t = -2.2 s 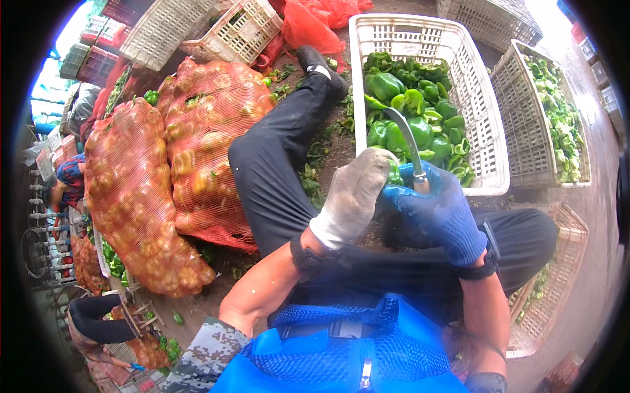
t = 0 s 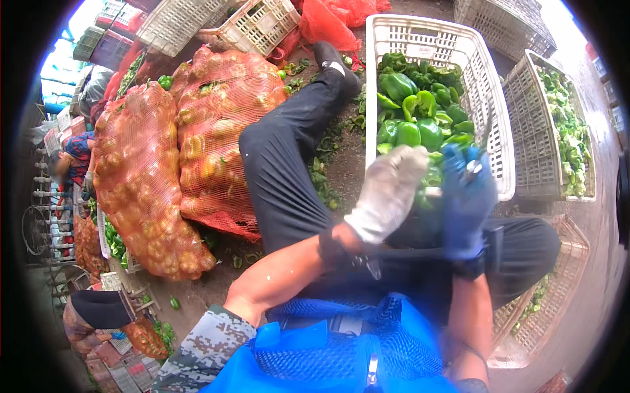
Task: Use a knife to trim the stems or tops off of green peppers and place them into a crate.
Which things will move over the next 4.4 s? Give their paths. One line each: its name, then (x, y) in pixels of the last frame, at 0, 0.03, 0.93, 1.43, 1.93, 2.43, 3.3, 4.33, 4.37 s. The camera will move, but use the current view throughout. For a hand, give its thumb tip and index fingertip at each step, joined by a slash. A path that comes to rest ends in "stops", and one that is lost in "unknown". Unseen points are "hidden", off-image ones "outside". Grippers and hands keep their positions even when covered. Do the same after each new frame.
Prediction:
curved knife: (482, 145) (493, 141) hidden hidden hidden (333, 185) hidden (426, 164) (425, 164)
green pepper: (427, 185) (424, 200) hidden hidden hidden hidden hidden hidden hidden
green pepper: hidden hidden hidden hidden (233, 254) (284, 197) (386, 184) (410, 155) (409, 155)
left hand: (422, 155)/(425, 171) (428, 159)/(429, 173) (255, 233)/(257, 231) (286, 220)/(283, 218) (220, 259)/(228, 247) (243, 184)/(286, 175) (387, 197)/(387, 171) (401, 139)/(402, 156) (401, 141)/(401, 158)
right hand: (449, 154)/(457, 151) (460, 148)/(467, 147) (545, 295)/(551, 289) (569, 265)/(576, 254) (570, 212)/(579, 201) (330, 225)/(331, 186) (489, 233)/(489, 219) (421, 193)/(437, 160) (420, 193)/(437, 159)

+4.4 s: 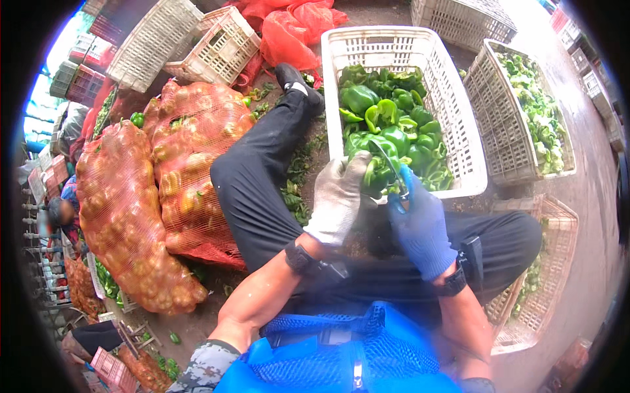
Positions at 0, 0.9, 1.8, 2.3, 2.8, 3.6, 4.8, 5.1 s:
curved knife: (393, 171) (384, 167) (397, 152) (398, 129) (394, 161) (397, 158) (442, 165) (473, 163)
green pepper: (375, 165) (364, 156) (368, 162) (369, 169) (383, 201) (380, 194) (399, 185) (405, 198)
left hand: (365, 152)/(368, 169) (355, 147)/(353, 155) (342, 137)/(363, 145) (352, 146)/(364, 154) (376, 182)/(382, 169) (373, 177)/(382, 166) (423, 187)/(422, 174) (425, 181)/(422, 169)
right hand: (392, 199)/(404, 164) (377, 190)/(389, 153) (395, 180)/(389, 170) (385, 151)/(384, 155) (385, 199)/(390, 201) (380, 198)/(386, 199) (414, 210)/(417, 205) (434, 196)/(430, 188)

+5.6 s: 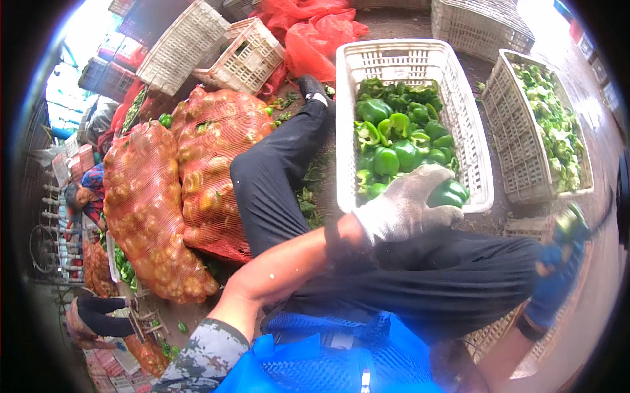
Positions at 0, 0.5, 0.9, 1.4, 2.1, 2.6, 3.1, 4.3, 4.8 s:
curved knife: (596, 224) (579, 287) (575, 290) (585, 282) (455, 126) (441, 140) (435, 136) (543, 131) (555, 149)
white plastic crate: (411, 128) (407, 133) (403, 139) (405, 137) (406, 128) stops
green pepper: (446, 196) (437, 229) stops
green pepper piece: hidden hidden hidden hidden (433, 142) (417, 156) (409, 168) hidden hidden
left hand: (447, 204)/(441, 171) (361, 129)/(357, 126) (365, 137)/(361, 132) (365, 133)/(361, 130) (424, 139)/(421, 140) (412, 151)/(407, 176) (394, 175)/(392, 191) (416, 237)/(441, 224) (427, 236)/(434, 230)
right hand: (561, 243)/(562, 216) (561, 294)/(564, 284) (557, 293)/(560, 282) (566, 285)/(569, 267) (431, 156)/(434, 160) (419, 168)/(418, 165) (421, 171)/(419, 171) (525, 151)/(512, 140) (537, 161)/(525, 152)

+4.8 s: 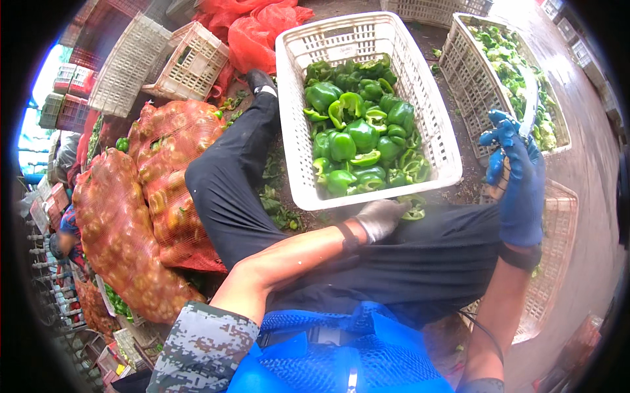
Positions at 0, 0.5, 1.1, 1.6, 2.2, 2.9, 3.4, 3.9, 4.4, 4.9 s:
curved knife: (529, 110) (584, 188) (578, 277) hidden hidden hidden hidden (508, 185) (341, 145) (267, 196)
green pepper: (412, 208) (424, 190) hidden hidden hidden hidden hidden hidden hidden hidden
green pepper: hidden hidden hidden hidden hidden hidden hidden hidden (186, 287) (246, 234)
left hand: (400, 215)/(406, 208) (379, 202)/(415, 187) (559, 225)/(565, 187) (157, 222)/(160, 214) (230, 264)/(227, 259) (251, 271)/(252, 262) (267, 259)/(267, 259) (253, 270)/(248, 261) (185, 306)/(182, 276) (263, 252)/(216, 212)
right hand: (509, 126)/(494, 117) (562, 196)/(551, 177) (522, 337)/(539, 291) (509, 284)/(521, 272) (509, 250)/(516, 247) (548, 239)/(548, 224) (534, 210)/(539, 190) (479, 219)/(458, 203) (336, 198)/(336, 181) (252, 233)/(266, 193)

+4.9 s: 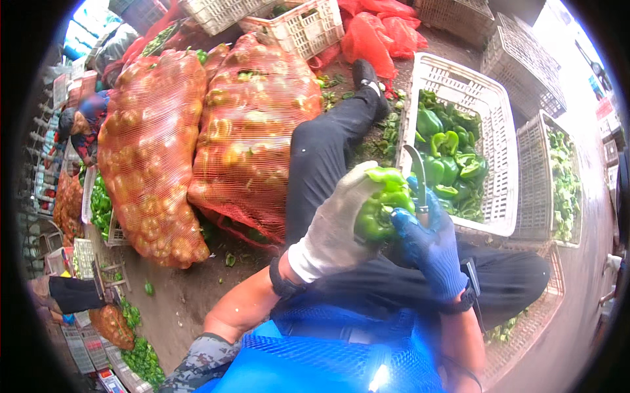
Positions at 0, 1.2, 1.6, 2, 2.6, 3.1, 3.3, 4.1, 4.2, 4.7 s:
curved knife: (420, 183) (434, 203) (425, 204) (421, 202) (418, 196) (418, 201) (420, 201) (430, 200) (434, 198) (478, 206)
green pepper: (383, 206) (406, 187) (408, 189) (406, 189) (407, 188) (414, 187) (415, 191) (415, 179) (418, 178) (412, 183)
left hand: (384, 230)/(383, 172) (411, 203)/(389, 171) (415, 203)/(393, 173) (413, 199)/(393, 173) (416, 194)/(397, 170) (419, 212)/(403, 163) (417, 213)/(407, 167) (418, 197)/(407, 157) (421, 195)/(410, 156) (415, 194)/(402, 164)
right hand: (396, 208)/(408, 180) (421, 225)/(424, 211) (415, 230)/(418, 228) (409, 226)/(417, 223) (407, 223)/(416, 219) (405, 221)/(416, 216) (400, 224)/(410, 220) (419, 229)/(422, 224) (420, 230)/(421, 225) (454, 225)/(462, 221)

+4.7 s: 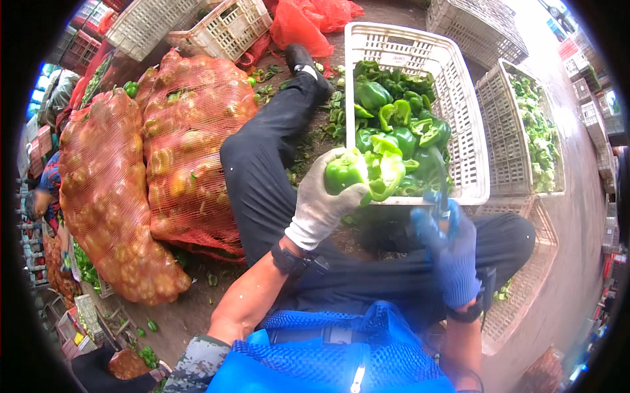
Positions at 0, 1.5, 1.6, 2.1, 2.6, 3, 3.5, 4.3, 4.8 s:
curved knife: (442, 187) (435, 134) (439, 138) (441, 150) (444, 167) (483, 139) (527, 156) (474, 154) (439, 155)
green pepper: (360, 175) (402, 165) (408, 169) (410, 177) (417, 188) (417, 174) (421, 167) (433, 160) (410, 166)
left hand: (365, 188)/(346, 155) (401, 175)/(399, 149) (401, 176)/(400, 153) (407, 183)/(408, 172) (422, 185)/(413, 186) (420, 170)/(413, 178) (425, 159)/(414, 160) (426, 161)/(411, 150) (412, 166)/(401, 155)
right hand: (417, 214)/(427, 205) (428, 170)/(434, 154) (431, 176)/(437, 159) (426, 189)/(436, 189) (450, 202)/(450, 190) (458, 173)/(458, 166) (508, 179)/(501, 173) (483, 206)/(489, 183) (438, 190)/(443, 181)

